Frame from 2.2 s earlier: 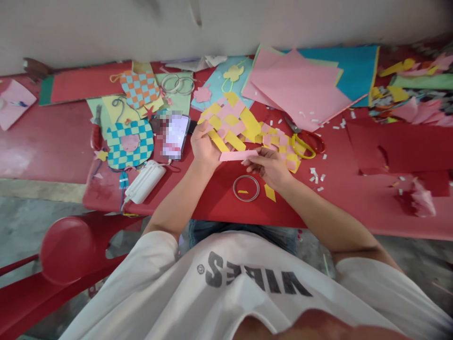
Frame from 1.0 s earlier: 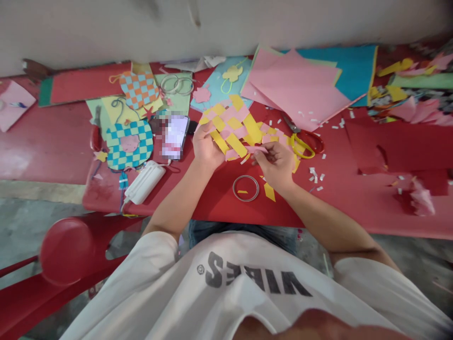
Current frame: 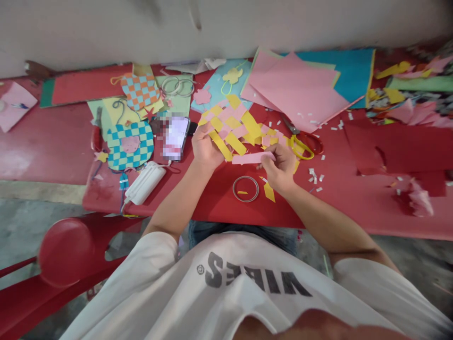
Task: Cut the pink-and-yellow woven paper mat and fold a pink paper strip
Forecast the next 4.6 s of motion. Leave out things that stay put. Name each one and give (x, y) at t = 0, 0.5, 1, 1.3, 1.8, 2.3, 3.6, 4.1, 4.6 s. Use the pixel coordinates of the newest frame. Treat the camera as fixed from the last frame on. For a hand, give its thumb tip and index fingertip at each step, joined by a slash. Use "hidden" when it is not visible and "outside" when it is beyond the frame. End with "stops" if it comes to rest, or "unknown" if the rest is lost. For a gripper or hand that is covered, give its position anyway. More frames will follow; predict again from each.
pink-and-yellow woven paper mat: (228, 125) (229, 125) (229, 122) (230, 122) (235, 125) (238, 127) (242, 125) stops
pink paper strip: (252, 159) (246, 162) (256, 150) (262, 160) hidden hidden (272, 175) stops
left hand: (207, 116)/(225, 109) (208, 117)/(224, 110) (204, 118)/(222, 110) (204, 117)/(222, 108) (217, 125)/(234, 117) (227, 128)/(245, 125) unknown
right hand: (262, 153)/(265, 161) (254, 169)/(259, 166) (265, 154)/(267, 155) (266, 151)/(271, 157) (250, 157)/(255, 156) (258, 150)/(265, 163) (259, 148)/(275, 156) (259, 149)/(275, 158) (256, 147)/(266, 158)

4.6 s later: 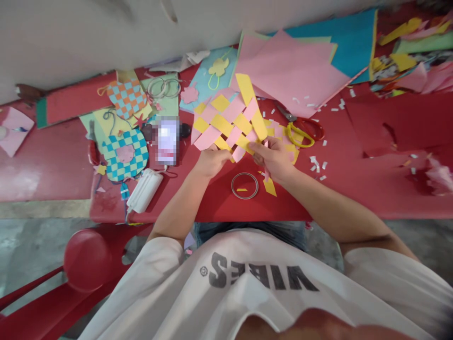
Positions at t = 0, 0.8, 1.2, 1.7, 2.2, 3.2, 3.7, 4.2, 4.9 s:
pink-and-yellow woven paper mat: (229, 121) (226, 121) (228, 116) (224, 126) (223, 127) (225, 132) (228, 136) (238, 144) (241, 147)
pink paper strip: (267, 174) (268, 174) (270, 171) (268, 175) (267, 176) (269, 173) (270, 169) (272, 167) (275, 163)
right hand: (248, 143)/(260, 152) (248, 144)/(259, 151) (252, 142)/(266, 150) (247, 145)/(264, 152) (246, 143)/(260, 154) (247, 140)/(257, 156) (254, 132)/(260, 146) unknown

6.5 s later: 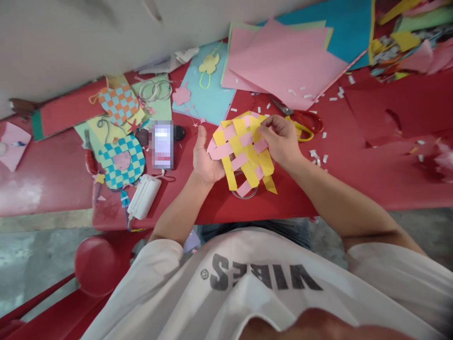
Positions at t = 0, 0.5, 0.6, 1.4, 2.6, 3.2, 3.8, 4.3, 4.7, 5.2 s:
pink-and-yellow woven paper mat: (242, 149) (244, 150) (244, 150) (241, 155) (232, 146) (232, 151) (233, 176) stops
thin white tape roll: (245, 191) (245, 191) (245, 191) (245, 191) (245, 191) (245, 191) (245, 191) (239, 193) (248, 205) (240, 174)
left hand: (203, 124)/(239, 120) (208, 126)/(245, 124) (209, 126)/(245, 124) (215, 126)/(246, 124) (205, 123)/(233, 118) (200, 120)/(226, 119) (202, 118)/(206, 118) (205, 127)/(209, 123) (212, 137)/(217, 135) (214, 134)/(220, 133)
right hand: (260, 130)/(262, 133) (259, 132)/(263, 134) (258, 132)/(262, 135) (253, 134)/(258, 137) (245, 141)/(251, 140) (241, 149)/(248, 144) (255, 131)/(259, 129) (247, 200)/(248, 194) (263, 209)/(258, 211) (256, 141)/(259, 150)

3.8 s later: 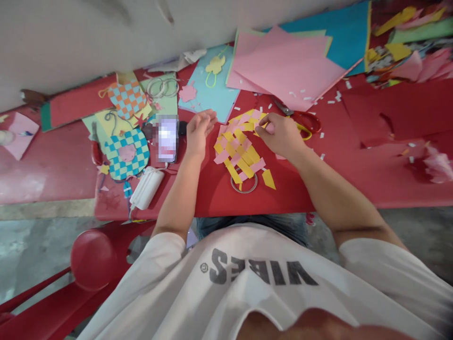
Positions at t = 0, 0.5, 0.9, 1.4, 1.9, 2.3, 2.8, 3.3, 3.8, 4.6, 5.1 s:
pink-and-yellow woven paper mat: (237, 153) (237, 153) (237, 153) (237, 153) (237, 153) (237, 153) (237, 153) (237, 153) (237, 153) (237, 153) (243, 161)
second pink-and-yellow woven paper piece: (253, 120) (253, 120) (253, 120) (253, 120) (253, 120) (253, 120) (253, 120) (253, 120) (253, 120) (253, 120) (256, 129)
thin white tape roll: (244, 181) (239, 185) (247, 198) (242, 160) (255, 135) (252, 138) (254, 139) (248, 129) (253, 125) (229, 137) (198, 141)
left hand: (208, 112)/(211, 113) (209, 123)/(213, 119) (215, 133)/(220, 132) (217, 129)/(223, 128) (245, 144)/(248, 135) (245, 146)/(245, 132) (255, 157)/(256, 127) (237, 141)/(237, 120) (245, 145)/(239, 116) (236, 145)/(229, 119) (244, 172)/(234, 132)
right hand: (257, 128)/(261, 127) (247, 194)/(248, 188) (262, 203)/(257, 204) (257, 132)/(260, 142) (266, 119)/(268, 129) (264, 120)/(258, 136) (263, 122)/(261, 140) (254, 136)/(249, 145) (254, 141)/(246, 142) (250, 146)/(237, 149) (251, 141)/(255, 118)

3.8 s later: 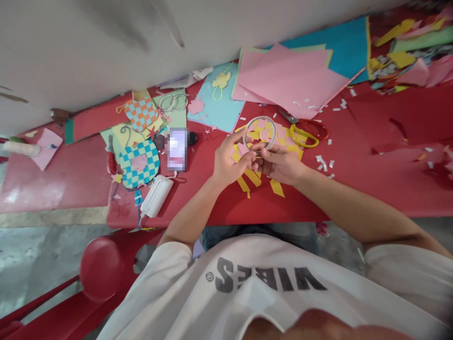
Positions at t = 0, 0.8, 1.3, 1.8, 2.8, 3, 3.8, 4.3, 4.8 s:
pink-and-yellow woven paper mat: (248, 178) (248, 178) (251, 169) (252, 174) (243, 170) (237, 170) (255, 139) (264, 148) (266, 170)
second pink-and-yellow woven paper piece: (280, 136) (280, 136) (263, 138) (268, 149) (251, 156) (243, 161) (255, 138) (264, 148) hidden
thin white tape roll: (260, 135) (236, 146) (206, 150) stops
left hand: (253, 154)/(246, 127) (243, 154)/(236, 129) (251, 180)/(241, 141) (252, 163)/(251, 153) (249, 165)/(251, 133) (239, 146)/(234, 124) (224, 141)/(239, 138) (243, 190)/(232, 169) (236, 190)/(219, 165)
right hand: (261, 150)/(253, 150) (257, 155)/(244, 157) (258, 149)/(261, 127) (244, 162)/(260, 167) (240, 182)/(238, 151) (238, 172)/(235, 157) (252, 140)/(250, 133) (254, 144)/(263, 156) (245, 197)/(232, 186)

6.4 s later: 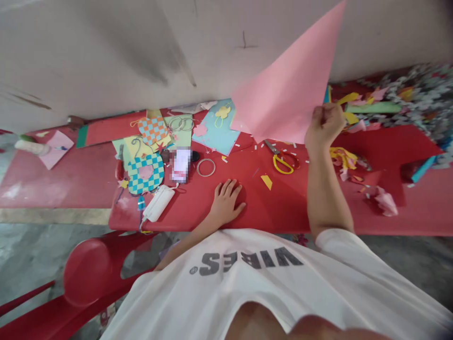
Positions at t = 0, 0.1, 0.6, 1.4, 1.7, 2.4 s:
pink paper sheet: (292, 90) (301, 83) (279, 83) (262, 147) (238, 165) (214, 180)
left hand: (244, 203)/(242, 186) (243, 200)/(242, 186) (282, 223)/(277, 191) (211, 183)/(227, 178) (223, 203)/(217, 188) (202, 191)/(201, 189)
right hand: (321, 106)/(317, 108) (330, 105)/(325, 106) (343, 119)/(320, 102) (286, 167)/(285, 169) (254, 188)/(255, 187) (241, 195)/(241, 179)

